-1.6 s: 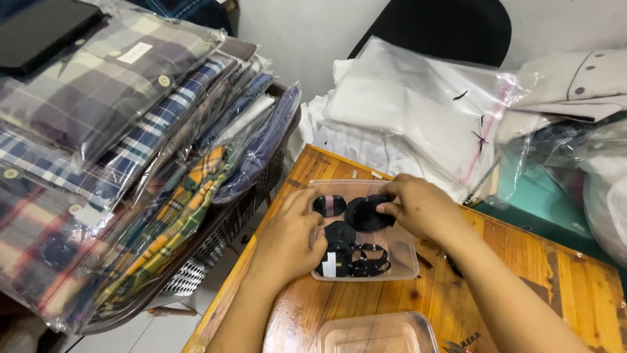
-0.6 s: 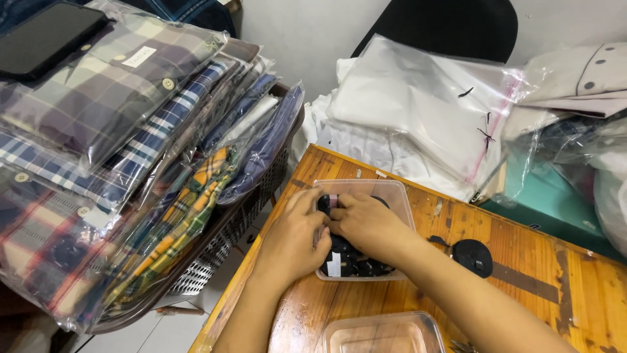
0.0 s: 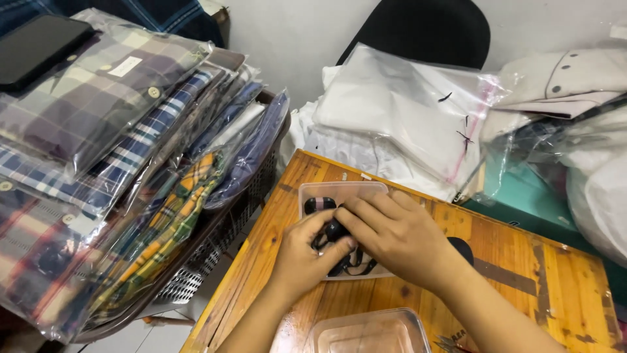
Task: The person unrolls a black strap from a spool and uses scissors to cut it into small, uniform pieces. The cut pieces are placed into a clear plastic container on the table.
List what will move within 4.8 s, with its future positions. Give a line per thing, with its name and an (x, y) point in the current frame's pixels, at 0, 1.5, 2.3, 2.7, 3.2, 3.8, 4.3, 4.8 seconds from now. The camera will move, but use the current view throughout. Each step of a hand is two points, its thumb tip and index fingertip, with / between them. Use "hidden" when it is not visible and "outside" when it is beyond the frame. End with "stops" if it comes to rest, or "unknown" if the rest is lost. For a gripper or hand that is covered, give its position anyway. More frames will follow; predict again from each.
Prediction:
small black strap roll: (336, 230) (379, 233) (373, 243) (374, 238) (369, 235) (371, 231) (378, 237) (376, 235)
left hand: (353, 240)/(344, 212) (374, 248)/(359, 229) (361, 243)/(354, 245) (367, 247)/(361, 236) (361, 241)/(361, 232) (363, 238)/(365, 228) (372, 246)/(369, 234) (368, 242)/(366, 230)
right hand: (354, 221)/(341, 211) (387, 233)/(385, 222) (370, 248)/(366, 226) (376, 243)/(369, 232) (378, 240)/(374, 228) (384, 238)/(381, 230) (386, 239)/(379, 230) (383, 239)/(376, 228)

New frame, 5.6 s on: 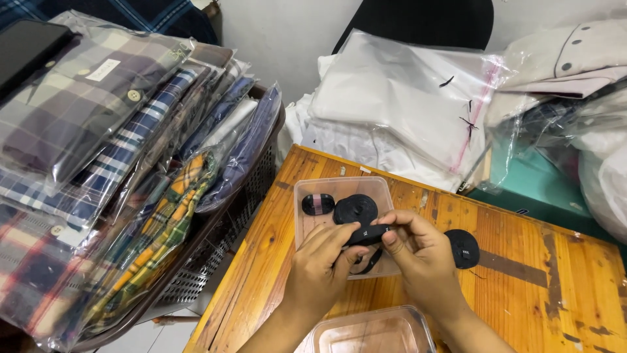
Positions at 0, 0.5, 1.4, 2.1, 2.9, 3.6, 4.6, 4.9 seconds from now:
left hand: (362, 247)/(358, 227) (356, 245)/(358, 236) (352, 241)/(354, 227) (360, 248)/(359, 229) (361, 247)/(363, 239) (355, 243)/(356, 230) (351, 240)/(355, 253) (355, 244)/(358, 227)
right hand: (384, 233)/(380, 224) (365, 245)/(359, 229) (383, 235)/(373, 224) (382, 236)/(378, 227) (371, 242)/(366, 231) (384, 237)/(375, 225) (392, 231)/(385, 220) (392, 233)/(383, 223)

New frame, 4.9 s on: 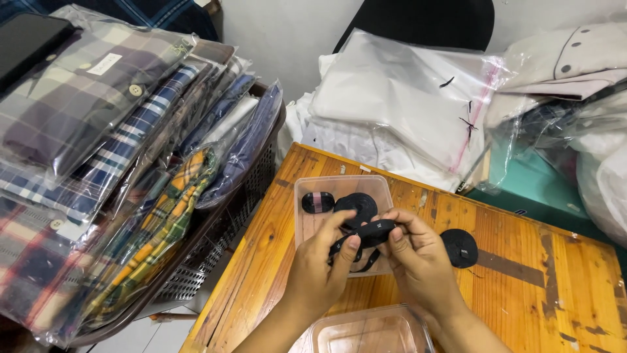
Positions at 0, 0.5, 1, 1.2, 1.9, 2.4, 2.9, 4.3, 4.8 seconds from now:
small black strap roll: (374, 232) (364, 233) (364, 235) (366, 234) (362, 234) (363, 239) (344, 255) (366, 261) (366, 261)
long loose black strap: hidden hidden hidden (546, 269) (495, 285) (497, 294) (521, 297) outside outside
left hand: (355, 240)/(358, 224) (349, 237)/(348, 230) (354, 242)/(351, 229) (358, 243)/(353, 228) (360, 241)/(359, 228) (364, 242)/(364, 228) (367, 249)/(352, 239) outside outside
right hand: (392, 231)/(383, 221) (492, 304)/(486, 291) unknown

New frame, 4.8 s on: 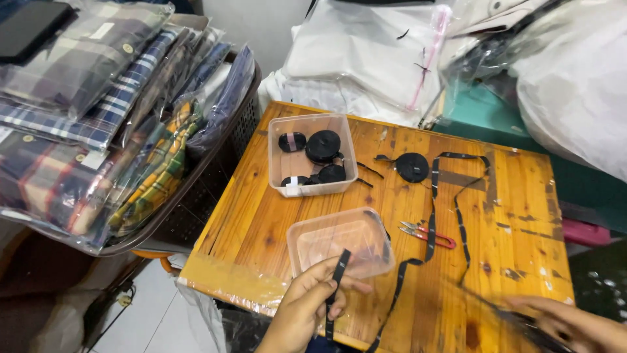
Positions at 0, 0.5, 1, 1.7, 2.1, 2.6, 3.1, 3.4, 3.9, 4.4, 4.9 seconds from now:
long loose black strap: (402, 270) (401, 313) (402, 323) (403, 322) (402, 310) (411, 293) (405, 278) (417, 277) (400, 264) (408, 273) (411, 274)
large black scissors: (514, 319) (406, 254) (384, 243) (389, 239) (408, 233) (486, 208) (490, 206) (508, 206) (542, 244) (534, 243) (521, 251)
left hand: (336, 279)/(354, 260) (355, 295)/(370, 267) (347, 290)/(358, 260) (350, 285)/(356, 271) (370, 273)/(374, 273) (425, 253)/(425, 260) (439, 263)/(443, 235) (447, 266)/(459, 242) (431, 239)/(436, 207) (440, 249)/(447, 219) (441, 250)/(448, 222)
right hand: (534, 306)/(507, 297) (398, 257)/(387, 238) (358, 262)/(366, 227) (362, 256)/(370, 224) (387, 253)/(389, 225) (446, 226)/(455, 206) (447, 229)/(453, 207) (462, 233)/(472, 209) (549, 281)/(486, 270) (522, 277)/(475, 270) (498, 284)/(472, 275)

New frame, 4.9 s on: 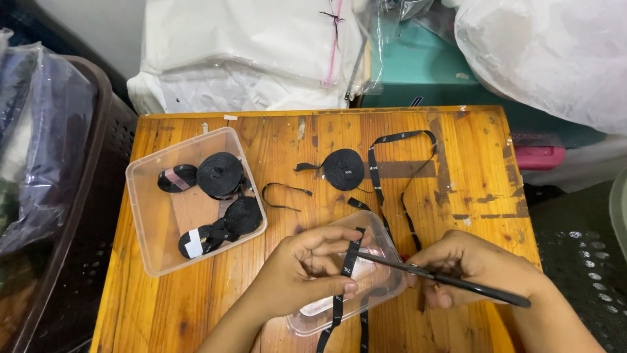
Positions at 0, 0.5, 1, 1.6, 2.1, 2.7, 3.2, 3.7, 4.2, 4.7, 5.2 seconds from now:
long loose black strap: (338, 308) (338, 305) (331, 318) (331, 331) (346, 327) (331, 322) (323, 325) (326, 327) (309, 327) (331, 332) (348, 335)
large black scissors: (441, 278) (433, 275) (444, 272) (415, 269) (427, 244) (467, 281) (444, 297) (435, 291) (435, 284) (405, 271) (416, 251)
left hand: (355, 286)/(361, 239) (356, 284)/(362, 237) (349, 302)/(354, 234) (362, 323)/(354, 222) (378, 324)/(378, 263) (355, 311)/(365, 250) (345, 306)/(355, 245) (351, 309)/(362, 252) (333, 317)/(340, 227) (369, 323)/(365, 246) (372, 332)/(386, 283)
right hand: (430, 304)/(407, 286) (424, 296)/(410, 291) (430, 300)/(415, 284) (382, 290)/(383, 261) (390, 264)/(401, 239) (468, 329)/(410, 238) (416, 315)/(394, 301) (413, 313)/(401, 305) (439, 322)/(405, 286) (372, 296)/(376, 264) (384, 272)/(392, 244)

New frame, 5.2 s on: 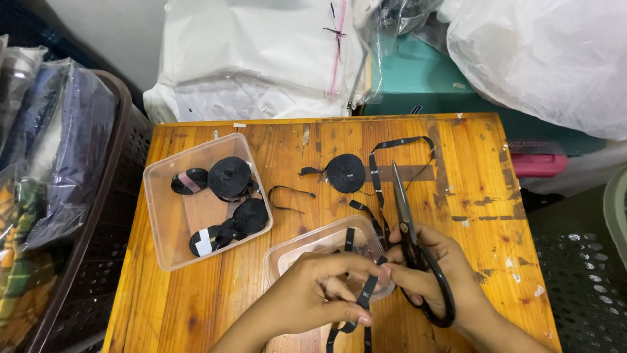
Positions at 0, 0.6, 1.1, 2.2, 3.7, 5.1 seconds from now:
long loose black strap: (348, 325) (321, 311) (327, 313) (330, 327) (317, 310) (308, 316)
large black scissors: (413, 247) (449, 287) (431, 292) (396, 271) (431, 291) (417, 272)
left hand: (370, 319)/(384, 273) (340, 295)/(346, 245) (350, 298)/(359, 250) (354, 318)/(352, 222) (336, 294)/(345, 238) (327, 304)/(329, 220)
right hand: (383, 268)/(391, 242) (429, 313)/(406, 289) (403, 312)/(412, 309) (364, 293)/(367, 265) (405, 308)/(404, 301) (405, 307)/(391, 274)

